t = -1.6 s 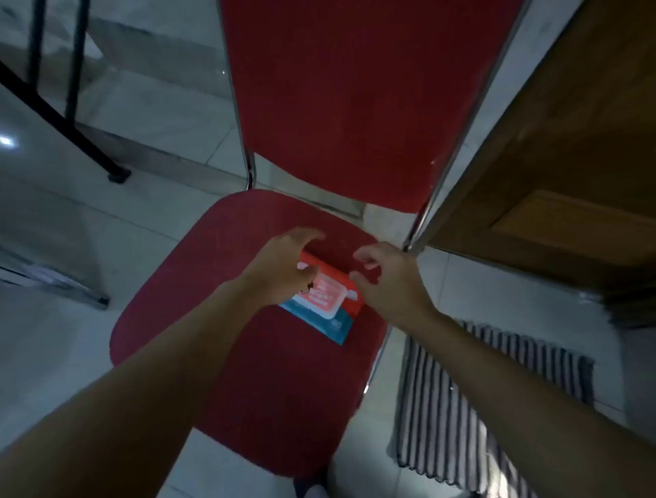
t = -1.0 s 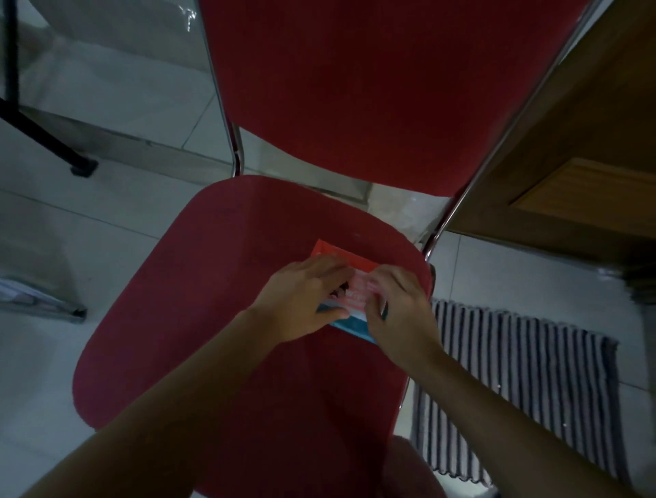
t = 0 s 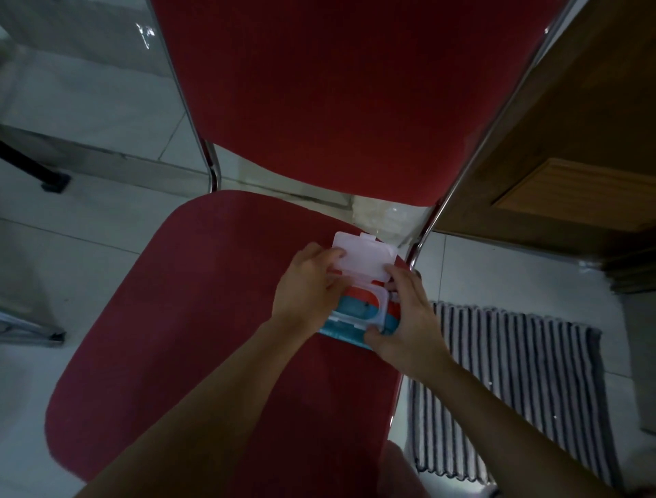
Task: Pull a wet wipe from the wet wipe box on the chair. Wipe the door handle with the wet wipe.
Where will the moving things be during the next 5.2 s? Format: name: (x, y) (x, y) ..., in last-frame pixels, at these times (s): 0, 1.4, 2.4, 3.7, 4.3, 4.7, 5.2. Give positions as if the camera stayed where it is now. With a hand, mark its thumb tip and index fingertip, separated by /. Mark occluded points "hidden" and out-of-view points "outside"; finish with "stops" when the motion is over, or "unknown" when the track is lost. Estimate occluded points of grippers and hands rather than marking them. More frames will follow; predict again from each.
red and teal wet wipe pack: (363, 306) (353, 309) (363, 306) (355, 305) (331, 305) (331, 305) hidden
white wet wipe: hidden hidden (374, 279) (417, 347) (493, 307) hidden hidden
left hand: (346, 275)/(345, 253) (321, 271)/(329, 278) (328, 278)/(335, 281) (342, 298)/(332, 267) (474, 291)/(469, 271) unknown
right hand: (362, 328)/(381, 265) (343, 292)/(337, 290) (400, 261)/(397, 261) (403, 318)/(378, 311) (492, 260)/(474, 259) unknown

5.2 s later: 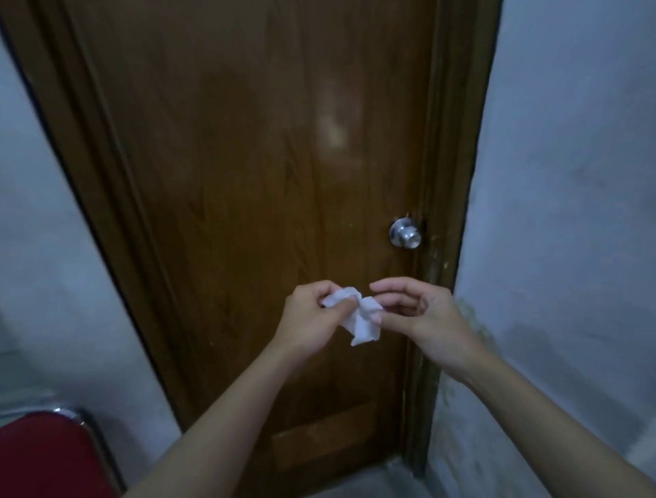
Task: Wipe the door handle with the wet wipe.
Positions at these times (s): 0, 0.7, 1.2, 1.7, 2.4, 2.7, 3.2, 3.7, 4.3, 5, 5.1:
white wet wipe: (357, 313) (413, 233) (424, 217) (418, 239) (420, 244) (412, 233) (418, 233) (416, 234) (413, 235) (418, 229) (417, 231)
left hand: (355, 296)/(357, 301) (402, 218)/(413, 225) (399, 229)/(400, 208) (402, 234)/(403, 212) (398, 234)/(402, 214) (400, 232)/(403, 215) (398, 234)/(401, 215) (399, 234)/(402, 215) (397, 236)/(401, 217) stops
right hand: (370, 317)/(368, 287) (411, 248)/(411, 226) (432, 214)/(422, 205) (417, 234)/(408, 219) (422, 241)/(414, 223) (420, 238)/(410, 227) (429, 246)/(419, 226) (417, 242)/(411, 220) (416, 252)/(404, 232) (407, 246)/(398, 245) (408, 250)/(399, 249)

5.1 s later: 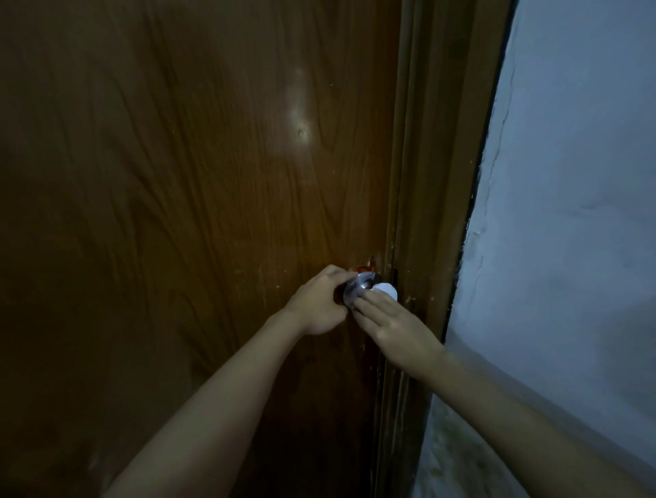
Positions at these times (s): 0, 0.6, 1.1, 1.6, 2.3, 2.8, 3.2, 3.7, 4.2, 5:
white wet wipe: (382, 294) (373, 296) (397, 282) (374, 317) (366, 327) (369, 292) (366, 301) (380, 315) (381, 313) (379, 295)
left hand: (345, 306)/(356, 271) (345, 308)/(356, 271) (334, 310)/(338, 272) (341, 327)/(350, 310) (359, 328)/(360, 315) (379, 315)/(378, 292) (373, 311)/(363, 287) (388, 312)/(387, 294) (388, 305)/(388, 303) (375, 310)/(377, 283)
right hand: (368, 329)/(356, 322) (366, 342)/(358, 335) (387, 307)/(369, 293) (372, 322)/(364, 295) (367, 321)/(380, 264) (382, 298)/(375, 288) (382, 309)/(377, 278) (407, 308)/(380, 276) (406, 309)/(379, 276) (412, 314)/(379, 281)

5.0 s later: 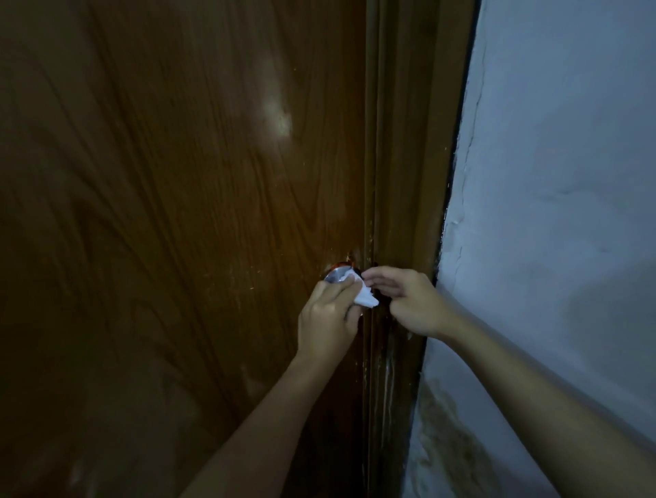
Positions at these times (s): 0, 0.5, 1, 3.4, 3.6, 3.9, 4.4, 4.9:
white wet wipe: (359, 292) (330, 300) (341, 320) hidden (341, 277) (331, 280) (335, 283) (331, 280)
left hand: (355, 307)/(356, 279) (327, 305)/(328, 283) (336, 329)/(348, 330) unknown
right hand: (393, 309)/(358, 277) (392, 308)/(360, 275) (392, 308)/(359, 276) (347, 302)/(349, 287) stops

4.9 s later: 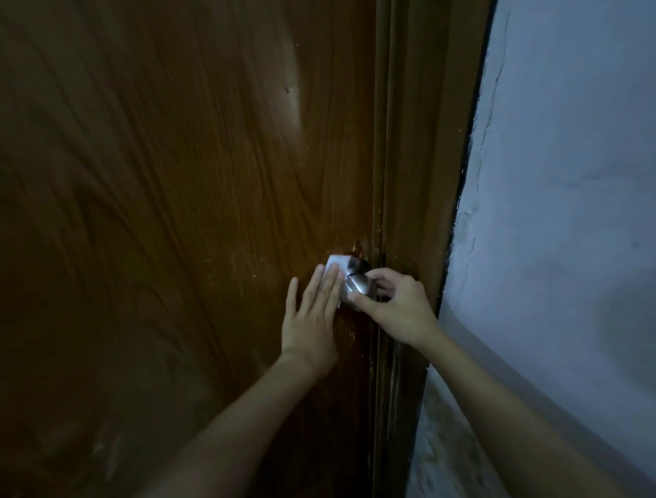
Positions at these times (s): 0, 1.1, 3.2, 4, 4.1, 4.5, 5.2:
white wet wipe: (336, 270) hidden (307, 295) (353, 278) (353, 279) (382, 325) (352, 347)
left hand: (334, 330)/(338, 269) (334, 302)/(328, 260) (302, 314)/(293, 262) (307, 340)/(309, 303) (306, 343)/(308, 306) (297, 348)/(295, 313) (347, 341)/(353, 335)

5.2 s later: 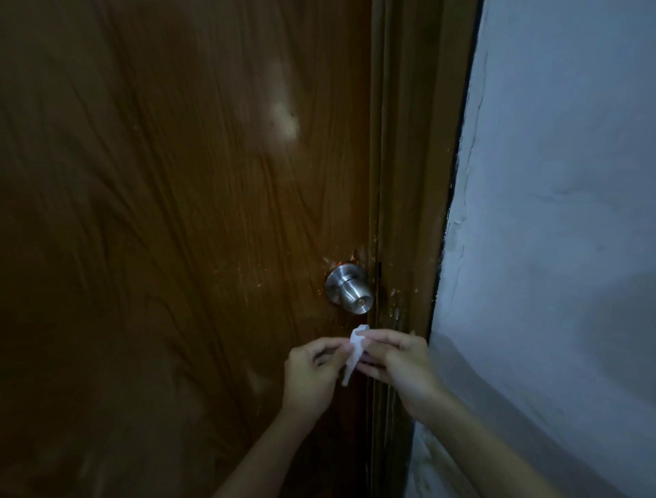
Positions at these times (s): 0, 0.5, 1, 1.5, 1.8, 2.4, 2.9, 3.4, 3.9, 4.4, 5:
white wet wipe: (355, 351) (351, 321) (347, 306) (358, 312) (357, 312) (349, 285) (361, 291) (358, 293) (370, 341) (357, 286) (358, 366)
left hand: (350, 345)/(355, 340) (339, 324)/(335, 310) (331, 296)/(340, 290) (338, 308)/(349, 301) (335, 302)/(349, 302) (375, 301)/(370, 258) (378, 356)/(384, 312) (352, 360)/(380, 324) (360, 329)/(373, 310) (334, 309)/(333, 285) (345, 350)/(341, 317)
right hand: (366, 343)/(354, 332) (369, 315)/(369, 303) (354, 317)/(350, 288) (360, 310)/(377, 261) (357, 315)/(389, 268) (393, 337)/(411, 279) (413, 335)/(427, 282) (429, 335)/(441, 284) (360, 350)/(357, 318) (361, 291)/(355, 273) (368, 357)/(348, 343)

